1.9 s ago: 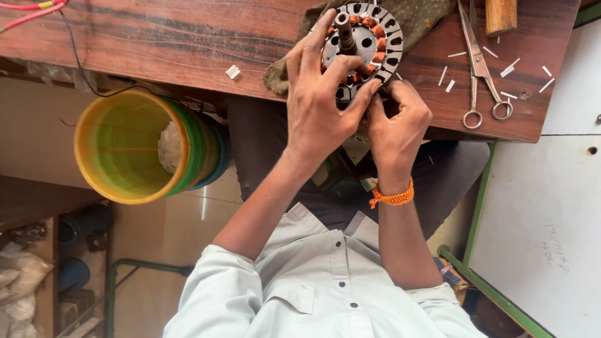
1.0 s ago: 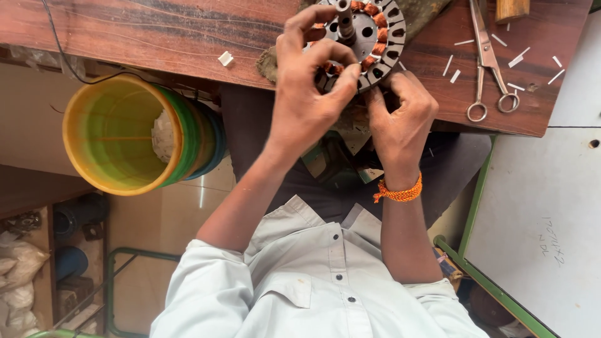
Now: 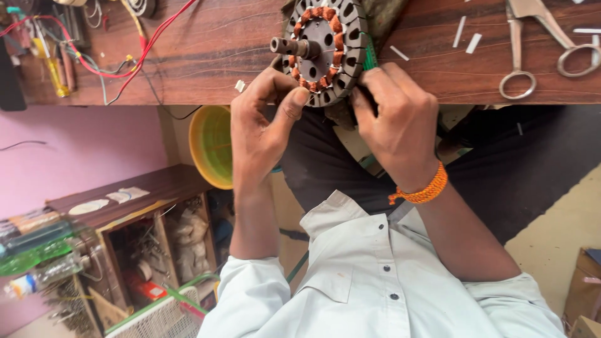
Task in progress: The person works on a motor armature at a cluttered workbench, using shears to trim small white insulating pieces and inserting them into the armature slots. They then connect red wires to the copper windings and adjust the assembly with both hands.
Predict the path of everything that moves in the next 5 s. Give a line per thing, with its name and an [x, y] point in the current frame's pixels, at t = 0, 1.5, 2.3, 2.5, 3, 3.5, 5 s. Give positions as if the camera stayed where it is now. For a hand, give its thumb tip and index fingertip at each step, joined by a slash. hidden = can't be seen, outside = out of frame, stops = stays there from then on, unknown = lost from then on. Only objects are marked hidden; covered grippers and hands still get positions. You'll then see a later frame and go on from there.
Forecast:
thin copper wire strand: hidden [333, 69] hidden hidden hidden [311, 141] [376, 124]
left hand: [303, 86]/[297, 92] [331, 98]/[329, 76] [328, 90]/[323, 66] [323, 83]/[320, 58] [315, 94]/[313, 80] [297, 160]/[297, 150] [349, 169]/[340, 118]
right hand: [356, 88]/[362, 85] [385, 50]/[379, 19] [373, 55]/[380, 13] [378, 53]/[382, 8] [392, 51]/[382, 25] [325, 133]/[316, 122] [387, 128]/[392, 128]

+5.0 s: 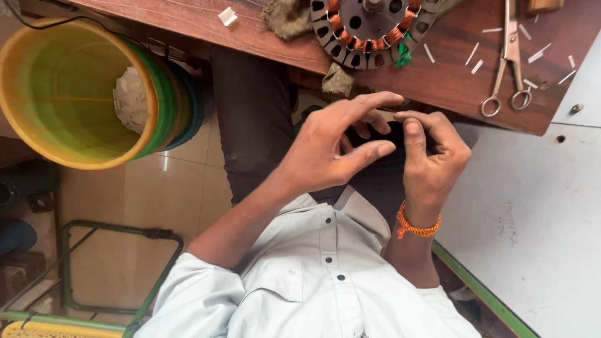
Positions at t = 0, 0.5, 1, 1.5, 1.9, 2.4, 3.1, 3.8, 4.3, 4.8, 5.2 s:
round motor armature with copper windings: [374, 14] [374, 14] [377, 1] outside outside [388, 3] [396, 4] [419, 6] [430, 6] [429, 8] [414, 13]
left hand: [390, 152]/[396, 96] [396, 136]/[399, 124] [397, 88]/[398, 65] [407, 61]/[394, 5] [412, 50]/[403, 9] [415, 52]/[395, 13] [414, 47]/[397, 13] [417, 52]/[402, 16] [418, 52]/[402, 16] [418, 52]/[402, 15] [394, 52]/[385, 39]
right hand: [408, 118]/[401, 118] [385, 126]/[391, 120] [483, 163]/[474, 152] [496, 102]/[483, 111] [460, 35]/[463, 46] [452, 23]/[454, 33] [448, 15]/[450, 19] [428, 19]/[412, 21] [482, 30]/[477, 32] [486, 28]/[493, 38] [462, 37]/[450, 39]

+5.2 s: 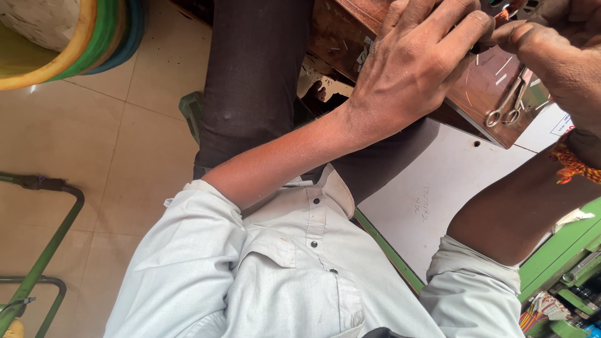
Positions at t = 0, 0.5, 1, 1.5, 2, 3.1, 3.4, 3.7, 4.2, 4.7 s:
round motor armature with copper windings: [496, 9] [487, 10] outside outside outside outside outside outside outside outside
left hand: [470, 47]/[475, 31] [472, 48]/[470, 42] [458, 54]/[464, 52] [457, 55]/[461, 54] [454, 51]/[465, 49] [456, 36]/[473, 30] [457, 35]/[477, 29] [446, 34]/[467, 29] [448, 35]/[467, 29] [441, 45]/[459, 43]
right hand: [516, 49]/[497, 46] [505, 56]/[511, 49] [504, 117]/[518, 84] [486, 131]/[524, 68] [510, 89]/[562, 28] [439, 122]/[435, 113] [496, 65]/[518, 31] [449, 118]/[444, 82] [457, 109]/[468, 50] [449, 137]/[459, 93]

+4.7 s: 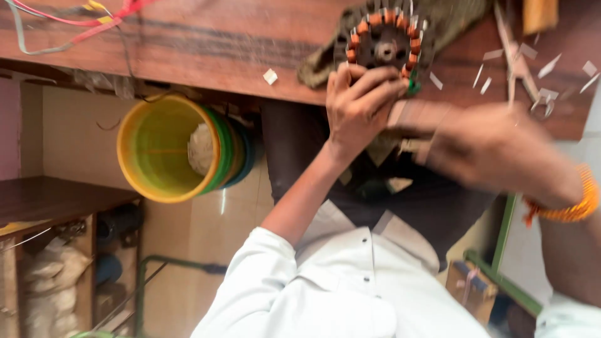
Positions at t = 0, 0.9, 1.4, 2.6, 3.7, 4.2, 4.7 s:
round motor armature with copper windings: [382, 47] [384, 49] [383, 49] [396, 47] [390, 42] [393, 41] [394, 55]
left hand: [397, 90]/[403, 84] [400, 90]/[405, 82] [401, 89]/[405, 82] [394, 49]/[402, 22] [356, 55]/[341, 2] [353, 45]/outside [361, 61]/[368, 17]
right hand: [431, 151]/[411, 116] [426, 99]/[429, 85] [510, 110]/[510, 93] [600, 167]/[582, 173] [439, 2]/outside [442, 60]/[444, 50] unknown

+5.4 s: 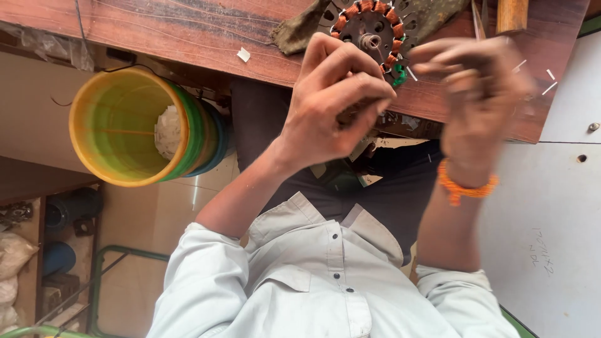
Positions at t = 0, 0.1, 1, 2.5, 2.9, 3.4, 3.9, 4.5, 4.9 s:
round motor armature with copper windings: [367, 38] [367, 38] [367, 38] [360, 34] [355, 23] [357, 30] [360, 34] stops
thin copper wire strand: hidden hidden [381, 95] hidden [448, 48] [395, 67] [395, 73] [394, 69] [388, 64]
left hand: [386, 99]/[389, 93] [394, 109]/[397, 103] [361, 81]/[354, 91] [365, 93]/[368, 75] [376, 88]/[366, 76] [368, 83]/[359, 50] [378, 84]/[365, 49] [380, 84]/[364, 49] [376, 82]/[360, 45]
right hand: [456, 80]/[437, 66] [413, 94]/[402, 78] [394, 124]/[405, 118] [501, 104]/[483, 116] [471, 52]/[472, 62] [416, 64]/[421, 73] [406, 72]/[415, 77] [410, 69]/[412, 69] [402, 63]/[403, 61]

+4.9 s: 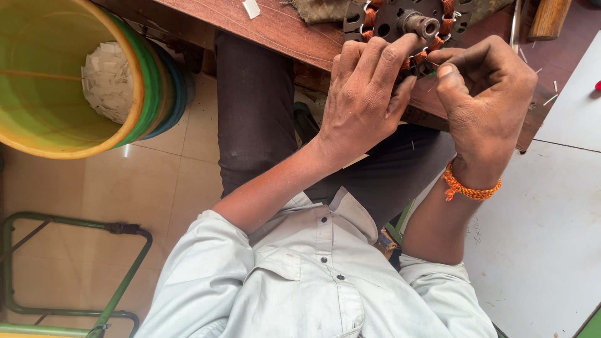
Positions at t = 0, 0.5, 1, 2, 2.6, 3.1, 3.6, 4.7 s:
left hand: [411, 79]/[411, 37] [417, 73]/[420, 46] [414, 72]/[426, 56] [406, 68]/[423, 57] stops
right hand: [448, 65]/[451, 64] [444, 68]/[446, 66] [447, 71]/[447, 69] [431, 155]/[430, 131] [467, 109]/[472, 57] [482, 92]/[500, 52] [475, 119]/[485, 90] [597, 86]/[587, 86]

